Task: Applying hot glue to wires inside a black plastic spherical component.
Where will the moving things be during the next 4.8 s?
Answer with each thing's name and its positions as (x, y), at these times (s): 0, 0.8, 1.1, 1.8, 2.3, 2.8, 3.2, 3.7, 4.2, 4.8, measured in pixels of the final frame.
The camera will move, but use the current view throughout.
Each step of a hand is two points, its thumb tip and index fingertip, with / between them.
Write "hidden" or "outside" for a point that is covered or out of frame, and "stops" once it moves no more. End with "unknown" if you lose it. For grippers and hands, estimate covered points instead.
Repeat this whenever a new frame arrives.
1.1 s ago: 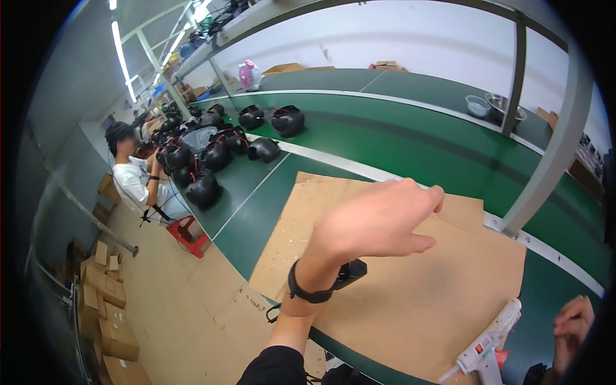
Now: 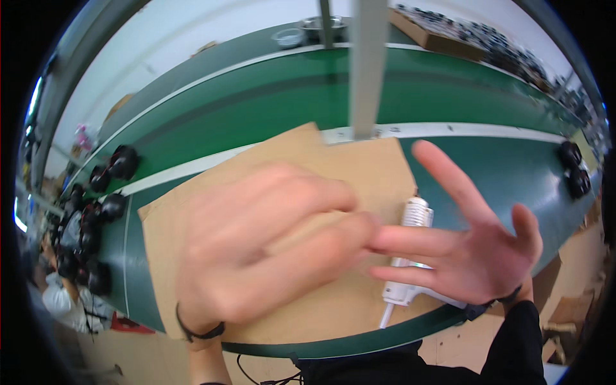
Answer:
black plastic spherical shell with wires: (123, 162) (123, 162) (123, 162) (123, 162) (123, 162) (123, 162) (123, 162) (123, 162) (141, 151) (281, 289)
left hand: (333, 237)/(352, 211) (344, 277)/(331, 264) (340, 304)/(325, 288) (349, 298)/(333, 293) (347, 301)/(333, 290) (343, 313)/(328, 303) (331, 330)/(317, 315) (254, 231)/(246, 222) (153, 158)/(143, 145) (275, 335)/(302, 313)
right hand: (530, 189)/(413, 155) (512, 251)/(448, 168) (520, 293)/(433, 196) (519, 307)/(432, 209) (522, 301)/(431, 207) (485, 370)/(409, 304) (418, 375)/(369, 358) (463, 350)/(411, 325) (446, 295)/(440, 269) (438, 294)/(438, 255)

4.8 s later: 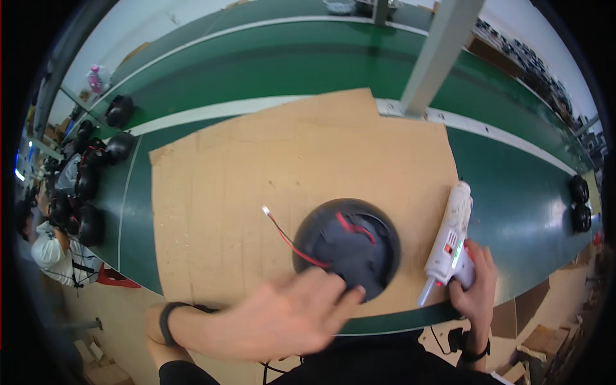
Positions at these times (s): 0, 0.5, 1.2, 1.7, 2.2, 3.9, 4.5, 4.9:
white hot glue gun: (450, 241) (530, 252) (533, 259) (526, 267) (530, 272) (466, 298) (471, 296) (485, 293)
black plastic spherical shell with wires: (346, 250) (417, 310) (436, 284) (421, 286) (415, 258) (374, 267) (373, 268) (380, 264)
left hand: (314, 305)/(352, 281) (365, 309)/(400, 258) (368, 329)/(403, 309) (340, 326)/(375, 304) (375, 298)/(378, 288) (404, 244)/(399, 239) (385, 242)/(382, 249) (354, 281)/(370, 281)
right hand: (462, 280)/(468, 242) (509, 272)/(506, 258) (506, 290)/(498, 271) (497, 294)/(487, 276) (509, 299)/(503, 286) (498, 328)/(494, 295) (499, 325)/(507, 280) (503, 331)/(522, 272)

